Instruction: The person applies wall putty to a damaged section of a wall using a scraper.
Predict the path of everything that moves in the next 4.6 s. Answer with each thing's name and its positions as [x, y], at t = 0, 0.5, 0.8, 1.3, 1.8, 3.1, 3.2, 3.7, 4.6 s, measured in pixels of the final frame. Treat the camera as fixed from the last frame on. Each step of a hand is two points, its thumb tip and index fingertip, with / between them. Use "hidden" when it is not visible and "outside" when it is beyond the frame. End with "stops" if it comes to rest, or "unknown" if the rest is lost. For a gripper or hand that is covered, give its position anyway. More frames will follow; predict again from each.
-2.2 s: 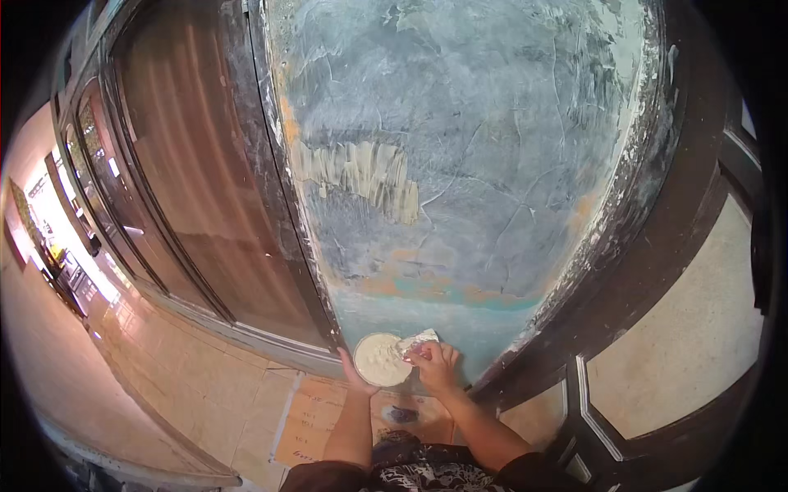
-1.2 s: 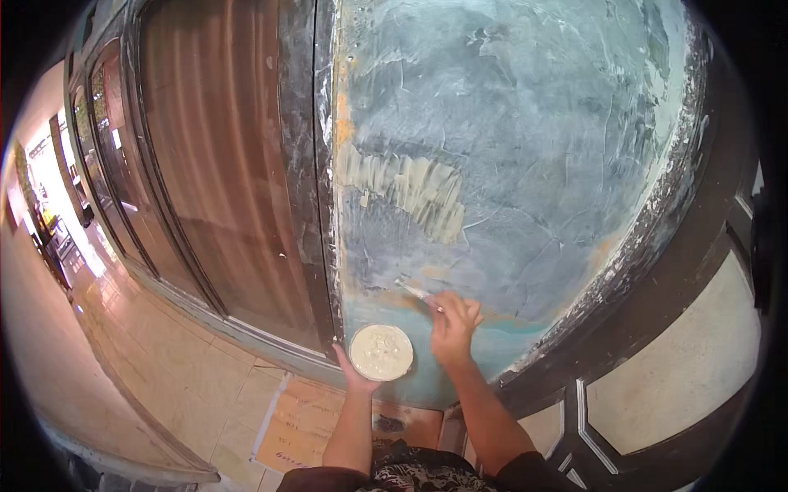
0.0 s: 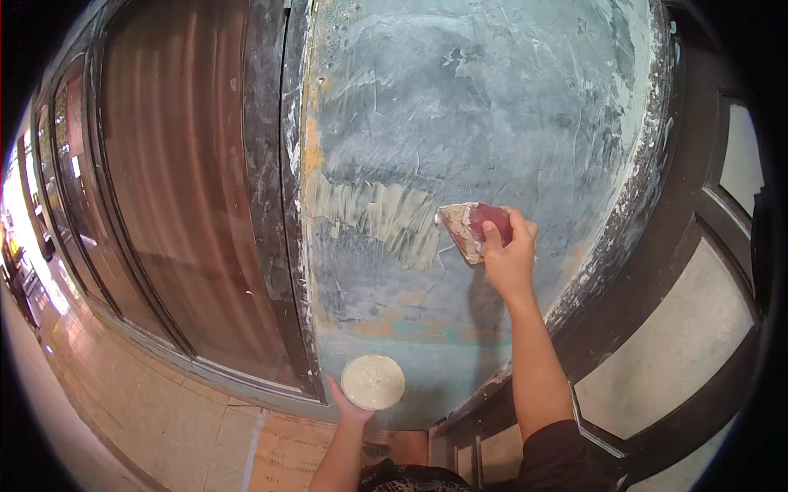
round tub of white putty: [373, 383] [374, 384] [372, 386] [377, 386] [391, 376] [390, 376] [390, 376] [381, 370] hidden
red putty scraper: [473, 230] [476, 225] [469, 221] [469, 219] [463, 227] [457, 232] [459, 233] [440, 310] [425, 342]
left hand: [324, 375]/[361, 361] [325, 374]/[364, 360] [323, 376]/[362, 362] [327, 376]/[366, 362] [335, 366]/[381, 351] [335, 364]/[382, 348] unknown
right hand: [485, 225]/[496, 209] [489, 219]/[497, 204] [484, 218]/[491, 200] [486, 213]/[492, 194] [478, 223]/[479, 205] [474, 227]/[473, 210] [475, 228]/[474, 211] [459, 324]/[447, 321] [431, 364]/[416, 367]

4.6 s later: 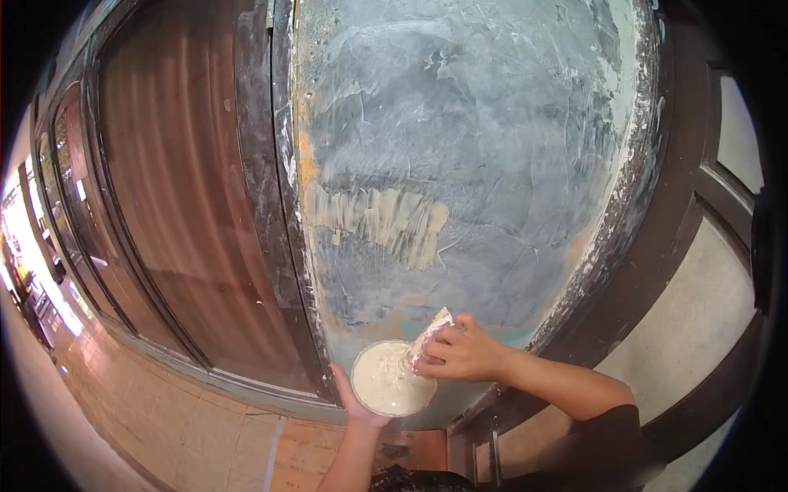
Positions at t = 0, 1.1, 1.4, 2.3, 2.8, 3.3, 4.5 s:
red putty scraper: [431, 341] [474, 255] [464, 258] [460, 257] [458, 257] [457, 267] [465, 250]
right hand: [438, 362]/[423, 365] [492, 264]/[481, 252] [475, 259]/[476, 242] [468, 257]/[471, 240] [468, 257]/[471, 240] [467, 264]/[472, 246] [475, 249]/[482, 232]

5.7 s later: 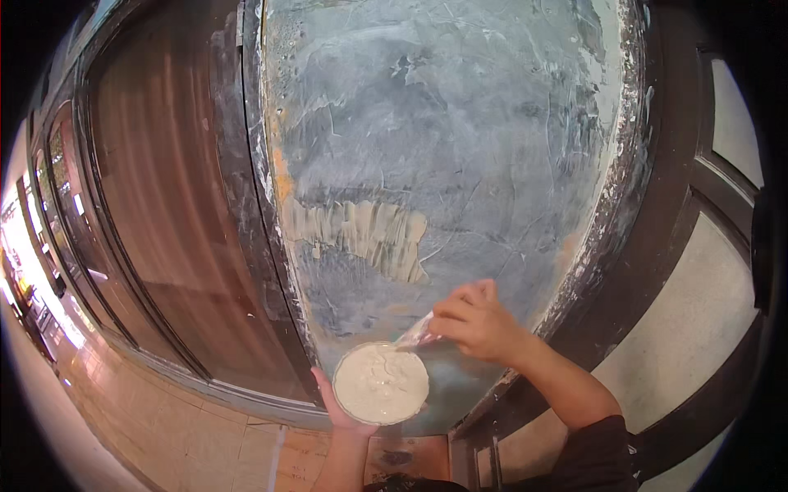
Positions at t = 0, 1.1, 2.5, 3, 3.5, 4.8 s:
round tub of white putty: [380, 384] [405, 384] [356, 373] [349, 362] [345, 365] [339, 368]
red putty scraper: [420, 332] [450, 319] [443, 265] [445, 252] stops
left hand: [312, 372]/[366, 349] [326, 368]/[397, 343] [281, 359]/[341, 332] [280, 344]/[340, 323] [279, 348]/[332, 326] [270, 351]/[325, 330]
right hand: [448, 326]/[434, 322] [463, 346]/[455, 344] [452, 262]/[458, 248] [454, 251]/[460, 237] stops

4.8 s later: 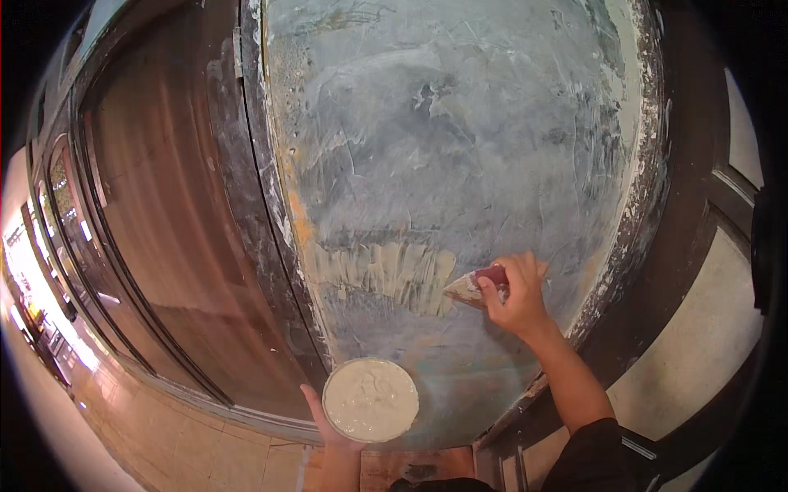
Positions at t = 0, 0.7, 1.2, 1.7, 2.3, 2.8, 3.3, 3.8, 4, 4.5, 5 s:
round tub of white putty: [371, 400] [376, 398] [379, 396] [391, 389] [404, 395] [398, 394] [403, 395] [401, 393] [393, 391] stops
red putty scraper: [474, 287] [458, 309] [447, 324] [435, 335] [439, 333] [434, 340] [427, 344] [453, 323] [477, 292] [483, 279] [480, 281]
left hand: [301, 387]/[355, 363] [305, 386]/[357, 362] [308, 382]/[370, 361] [314, 373]/[381, 349] [329, 373]/[396, 355] [323, 373]/[390, 354] [332, 371]/[399, 355] [329, 370]/[394, 354] [321, 372]/[384, 354] stops
right hand: [483, 283]/[491, 271] [469, 304]/[475, 292] [472, 322]/[470, 318] [450, 367]/[441, 369] [451, 365]/[442, 365] [449, 370]/[439, 372] [444, 374]/[432, 375] [480, 328]/[473, 327] [496, 290]/[495, 283] [499, 269]/[500, 260] [492, 267]/[496, 257]

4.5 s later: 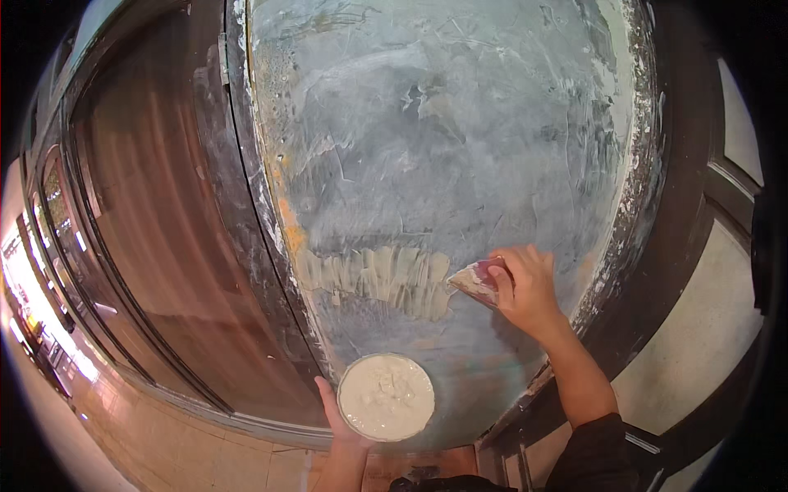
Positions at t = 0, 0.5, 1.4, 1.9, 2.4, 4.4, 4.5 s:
red putty scraper: [477, 280] [473, 283] [471, 272] [474, 270] [472, 271] [459, 362] [469, 364]
right hand: [492, 270]/[493, 261] [485, 268]/[488, 257] [487, 258]/[488, 252] [490, 258]/[494, 254] [489, 260]/[493, 254] [480, 383]/[473, 383] [487, 395]/[478, 394]

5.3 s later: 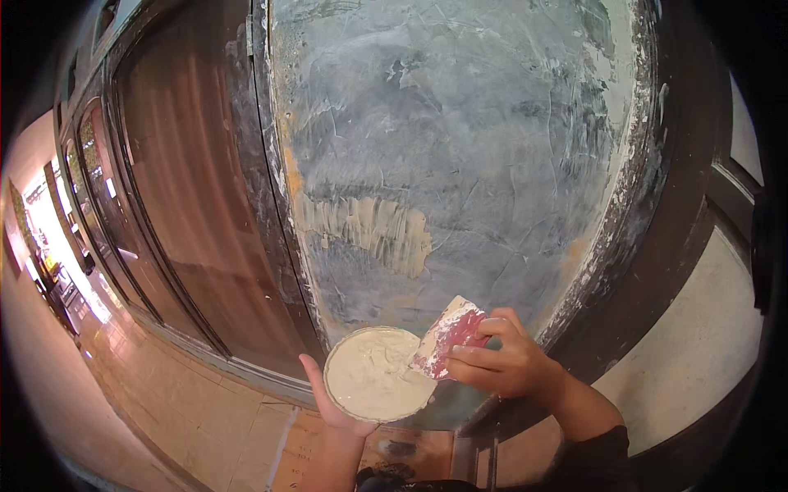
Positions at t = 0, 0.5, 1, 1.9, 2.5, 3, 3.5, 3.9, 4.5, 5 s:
round tub of white putty: [379, 374] [393, 380] [389, 377] [359, 361] [354, 361] [359, 359] [362, 361] [367, 343] [374, 343] [380, 348]
red putty scraper: [449, 337] [452, 335] [465, 288] [446, 279] [442, 282] [444, 278] [450, 269] [428, 311] [431, 313] [422, 315]
left hand: [301, 356]/[371, 332] [314, 359]/[386, 337] [317, 358]/[383, 339] [293, 346]/[351, 328] [290, 347]/[345, 328] [295, 345]/[348, 326] [299, 344]/[354, 327] [301, 325]/[363, 310] [306, 320]/[370, 303] [313, 322]/[378, 309]
right hand: [463, 370]/[453, 367] [466, 368]/[459, 365] [484, 287]/[489, 282] [460, 272]/[463, 266] [458, 273]/[462, 266] [460, 270]/[463, 265] [463, 264]/[467, 259] [443, 337]/[435, 334] [440, 348]/[431, 340] [431, 348]/[423, 338]

